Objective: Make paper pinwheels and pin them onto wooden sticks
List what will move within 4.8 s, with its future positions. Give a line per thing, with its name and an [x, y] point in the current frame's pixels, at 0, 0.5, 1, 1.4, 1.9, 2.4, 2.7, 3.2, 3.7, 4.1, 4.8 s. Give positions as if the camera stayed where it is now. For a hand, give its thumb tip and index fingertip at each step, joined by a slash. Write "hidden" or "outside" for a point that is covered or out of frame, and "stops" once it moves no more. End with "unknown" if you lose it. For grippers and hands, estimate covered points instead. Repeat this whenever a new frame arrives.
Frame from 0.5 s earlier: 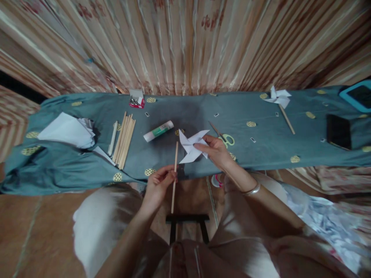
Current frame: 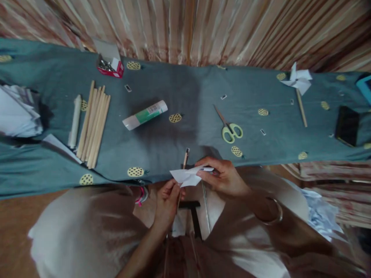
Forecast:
white paper pinwheel: [190, 176] [184, 170] [182, 168] stops
left hand: [184, 181]/[185, 181] [182, 180]/[181, 182] [181, 180]/[183, 187] [180, 180]/[180, 192] [180, 180]/[183, 191] [180, 182]/[182, 191] [179, 182]/[182, 193] [180, 185]/[181, 193] [180, 185]/[183, 190] [180, 184]/[184, 189] [181, 184]/[183, 194]
right hand: [196, 172]/[195, 172] [194, 166]/[188, 165] [192, 164]/[185, 161] [192, 165]/[184, 162] [192, 163]/[185, 162] [193, 167]/[186, 162] [194, 166]/[186, 163] [194, 169]/[187, 162] [194, 165]/[187, 161] stops

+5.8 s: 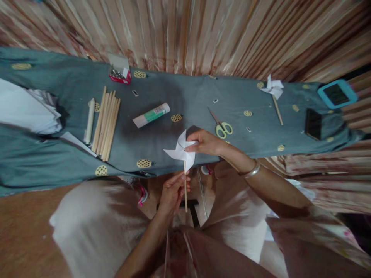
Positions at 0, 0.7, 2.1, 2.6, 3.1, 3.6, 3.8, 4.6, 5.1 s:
white paper pinwheel: [184, 151] [184, 150] [184, 150] [183, 149] [183, 149] [184, 150] [187, 146] [190, 100] [187, 98]
wooden stick: [185, 181] [186, 184] [188, 183] [189, 182] [190, 182] [186, 184] [187, 181] [183, 135] [179, 131]
left hand: [189, 176]/[189, 173] [190, 178]/[189, 173] [191, 178]/[190, 173] [193, 176]/[192, 172] [194, 177]/[192, 172] [191, 177]/[189, 173] [191, 175]/[190, 171] [187, 129]/[188, 128] [183, 127]/[184, 125]
right hand: [186, 152]/[188, 152] [186, 153]/[188, 149] [183, 157]/[188, 150] [183, 154]/[187, 149] [183, 155]/[188, 150] [181, 151]/[184, 147] [184, 141]/[187, 141] [219, 82]/[200, 99] [191, 106]/[190, 105]

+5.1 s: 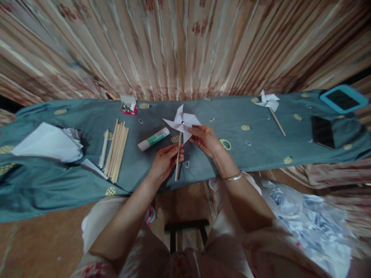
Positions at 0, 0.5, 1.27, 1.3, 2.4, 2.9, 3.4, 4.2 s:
right hand: [186, 130]/[186, 127] [183, 134]/[185, 130] [180, 137]/[184, 135] [180, 137]/[184, 134] [192, 127]/[194, 123] [189, 129]/[192, 124] [184, 131]/[188, 127] [192, 124]/[194, 129]

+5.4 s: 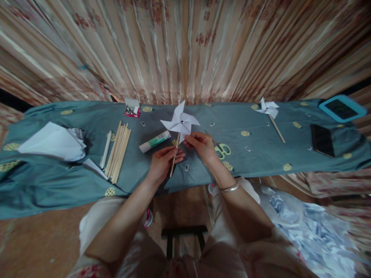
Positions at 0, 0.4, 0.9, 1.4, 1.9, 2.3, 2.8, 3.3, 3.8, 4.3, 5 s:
right hand: [183, 136]/[186, 141] [182, 137]/[185, 143] [177, 140]/[183, 146] [201, 117]/[199, 123] [202, 117]/[200, 117] [199, 121]/[197, 122] [191, 129]/[192, 129] [199, 122]/[198, 126] [197, 123]/[197, 128] [195, 124]/[197, 129] [192, 127]/[194, 133]

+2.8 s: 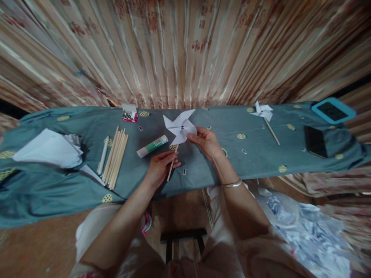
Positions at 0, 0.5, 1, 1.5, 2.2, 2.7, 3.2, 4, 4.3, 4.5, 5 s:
right hand: [187, 135]/[188, 134] [195, 128]/[194, 131] [193, 129]/[194, 133] [191, 129]/[193, 134] [188, 133]/[191, 138] [185, 135]/[188, 141] [182, 138]/[183, 142] [195, 128]/[195, 138] stops

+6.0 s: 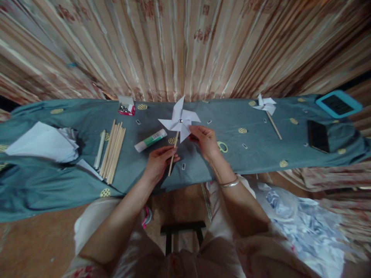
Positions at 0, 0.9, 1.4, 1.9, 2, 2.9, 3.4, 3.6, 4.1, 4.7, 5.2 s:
right hand: [189, 126]/[189, 132] [185, 129]/[187, 136] [184, 130]/[184, 138] [200, 117]/[198, 123] [197, 116]/[196, 123] [192, 120]/[193, 127] [190, 121]/[192, 129] [188, 122]/[191, 130] [185, 124]/[188, 132] [185, 126]/[187, 133] [184, 126]/[184, 135]

